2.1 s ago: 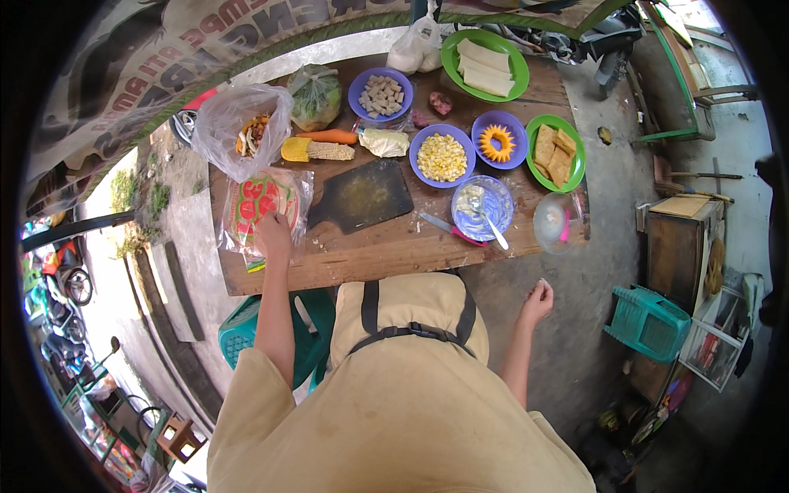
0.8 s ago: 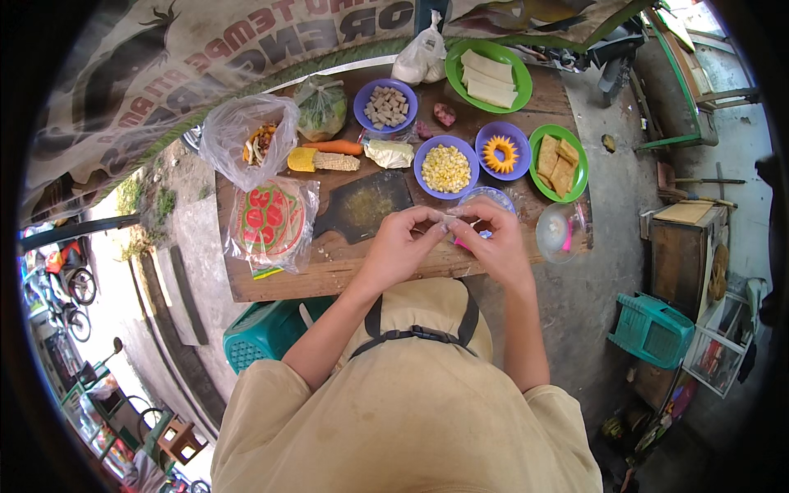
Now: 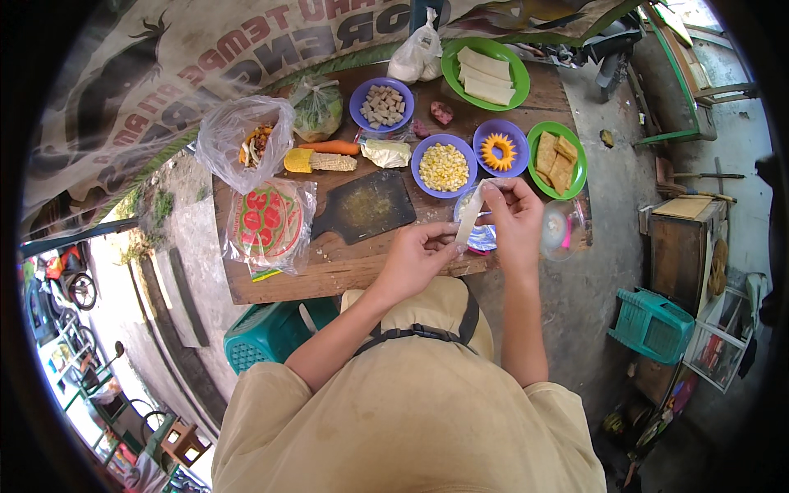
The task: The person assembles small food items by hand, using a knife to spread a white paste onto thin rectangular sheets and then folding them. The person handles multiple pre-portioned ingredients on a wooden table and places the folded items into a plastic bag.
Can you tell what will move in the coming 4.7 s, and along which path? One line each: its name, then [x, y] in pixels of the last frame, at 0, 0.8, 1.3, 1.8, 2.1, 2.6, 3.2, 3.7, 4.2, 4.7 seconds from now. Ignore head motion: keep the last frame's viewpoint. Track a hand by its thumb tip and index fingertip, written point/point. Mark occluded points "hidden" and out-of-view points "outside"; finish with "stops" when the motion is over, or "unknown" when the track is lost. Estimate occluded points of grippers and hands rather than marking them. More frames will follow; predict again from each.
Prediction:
thin pale wrapper strip: [469, 218] [466, 221] [453, 225] [453, 234] [453, 236] [455, 245] stops
left hand: [460, 250]/[462, 226] [460, 251]/[453, 245] [459, 218]/[460, 212] [454, 215]/[460, 212] [454, 218]/[462, 212] [459, 221]/[463, 219] [461, 228]/[470, 227] [459, 230]/[465, 226] [452, 225]/[461, 225] [457, 230]/[462, 223]
right hand: [487, 185]/[486, 186] [479, 194]/[478, 196] [470, 206]/[470, 199] [470, 220]/[469, 208] [471, 223]/[469, 210] [473, 221]/[474, 213] [478, 234]/[477, 224] [472, 230]/[473, 222] stops

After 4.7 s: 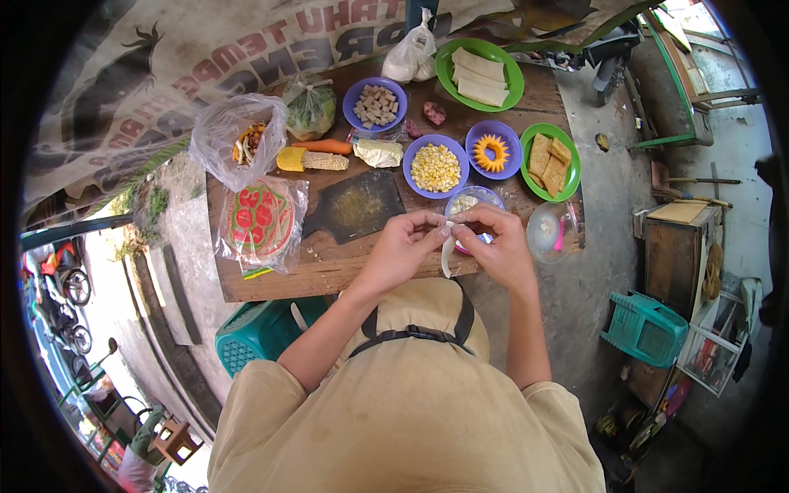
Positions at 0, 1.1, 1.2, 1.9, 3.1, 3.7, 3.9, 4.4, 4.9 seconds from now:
left hand: [446, 231]/[452, 224] [443, 238]/[449, 233] [443, 238]/[449, 233] [439, 238]/[447, 237] [439, 243]/[446, 237] [437, 240]/[444, 232] [437, 241]/[443, 230] [434, 242]/[440, 235] [428, 242]/[436, 231]
right hand: [456, 231]/[457, 221] [456, 245]/[456, 232] [456, 244]/[456, 231] [456, 246]/[453, 237] [453, 245]/[453, 235] [450, 247]/[448, 235] [451, 244]/[451, 231] [448, 244]/[448, 232] [444, 248]/[444, 240]

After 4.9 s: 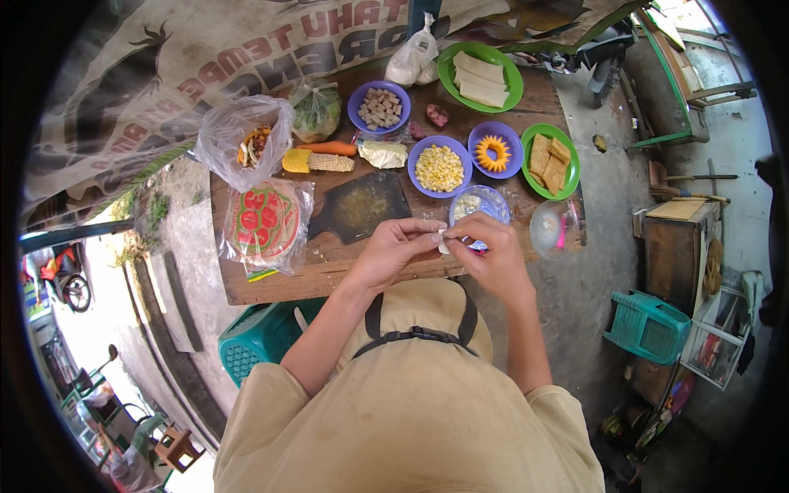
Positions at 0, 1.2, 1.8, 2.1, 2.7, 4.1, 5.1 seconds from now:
thin pale wrapper strip: [443, 240] [443, 227] [451, 237] [452, 233] [451, 228] [396, 212] [410, 210]
pink-handled knife: hidden hidden hidden hidden hidden [453, 241] [490, 317]
left hand: [436, 237]/[444, 227] [439, 227]/[439, 226] [446, 238]/[445, 230] [450, 235]/[450, 222] [442, 231]/[447, 224] [385, 216]/[390, 207] [399, 214]/[404, 205]
right hand: [452, 242]/[452, 233] [449, 233]/[450, 228] [456, 238]/[453, 228] [459, 235]/[465, 212] [462, 229]/[466, 211] [453, 249]/[457, 244] [492, 314]/[492, 325]

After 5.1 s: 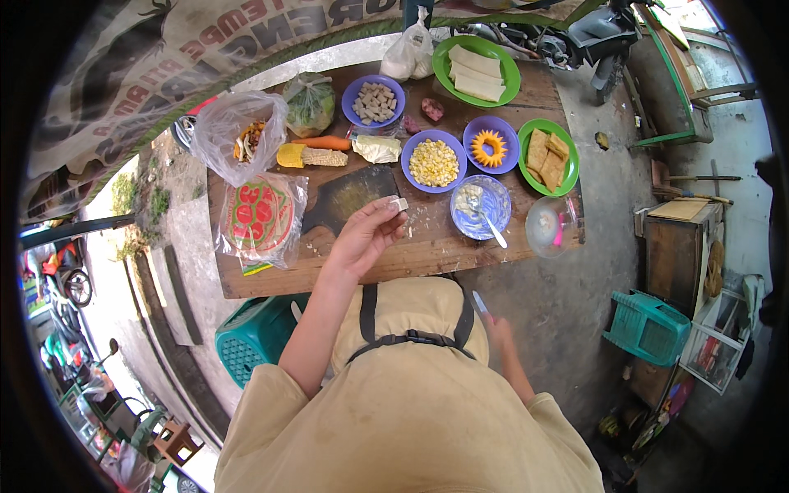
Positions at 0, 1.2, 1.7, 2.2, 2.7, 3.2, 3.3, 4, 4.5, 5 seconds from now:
thin pale wrapper strip: [401, 205] [405, 207] [408, 207] [423, 208] [432, 206] [432, 204] [432, 205] [433, 203] stops
pink-handled knife: [486, 314] [497, 235] [494, 235] [499, 230] [482, 230] [483, 228] [482, 228] [485, 227] [481, 228] [506, 224]
left hand: [389, 208]/[395, 200] [394, 209]/[400, 203] [397, 210]/[401, 203] [413, 210]/[418, 204] [420, 208]/[426, 202] [420, 206]/[425, 200] [422, 207]/[426, 201] [421, 206]/[424, 199] stops
right hand: [488, 311]/[488, 323] [506, 238]/[509, 243] [500, 234]/[500, 236] [506, 236]/[501, 234] [496, 241]/[496, 229] [498, 241]/[499, 225] [497, 240]/[498, 224] [497, 241]/[499, 227] [495, 239]/[496, 226] [519, 238]/[523, 224]

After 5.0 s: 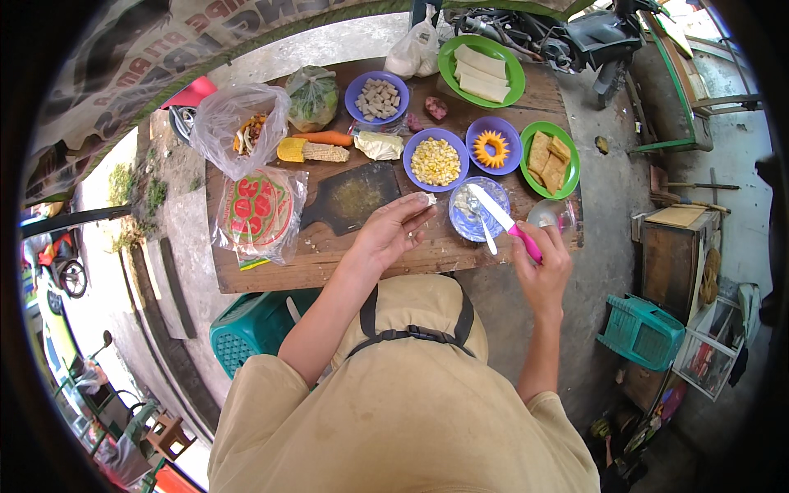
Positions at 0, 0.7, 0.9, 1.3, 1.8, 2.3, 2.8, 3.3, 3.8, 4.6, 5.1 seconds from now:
thin pale wrapper strip: [430, 198] [417, 204] [418, 204] [426, 210] [458, 228] [457, 226] [457, 227] [448, 225] [440, 223] [438, 217] [441, 217]
pink-handled knife: [509, 226] [487, 266] [487, 278] [492, 249] [497, 255] stops
left hand: [419, 201]/[421, 196] [407, 207]/[409, 202] [408, 206]/[411, 201] [416, 214]/[419, 208] [446, 229]/[450, 222] [453, 228]/[455, 218] [449, 231]/[452, 220] [441, 223]/[443, 219] [435, 219]/[437, 213] [437, 218]/[437, 207] [439, 228]/[438, 206]
right hand: [520, 240]/[525, 226] [493, 280]/[496, 271] [493, 291]/[497, 282] [490, 269]/[504, 257] [467, 261]/[475, 230] [459, 258]/[463, 222] [459, 261]/[461, 222] [462, 257]/[460, 223] [466, 254]/[471, 228] [438, 265]/[493, 206] [445, 266]/[497, 206]

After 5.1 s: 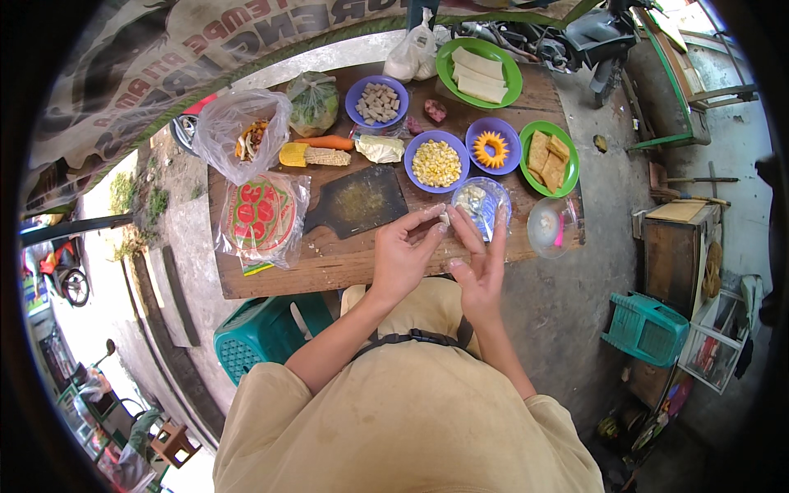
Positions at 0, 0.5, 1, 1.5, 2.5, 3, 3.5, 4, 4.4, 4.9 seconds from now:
thin pale wrapper strip: [444, 216] [442, 216] [441, 215] [437, 214] [385, 117] hidden hidden hidden hidden hidden
thin pale wrapper strip: hidden hidden hidden hidden hidden hidden hidden [287, 221] [340, 228] [374, 237]
left hand: [442, 227]/[441, 206] [442, 229]/[438, 207] [440, 226]/[437, 206] [438, 224]/[434, 203] [349, 211]/[339, 199] [289, 222]/[271, 209] [280, 222]/[269, 213] [293, 231]/[293, 225] [341, 244]/[344, 224] [375, 239]/[379, 226]
right hand: [449, 263]/[499, 203] [454, 258]/[502, 201] [445, 261]/[500, 202] [438, 258]/[485, 207] [389, 131]/[419, 106] [399, 227]/[417, 200] [391, 226]/[414, 202] [398, 231]/[411, 213] [399, 228]/[407, 233] [383, 218]/[381, 214]

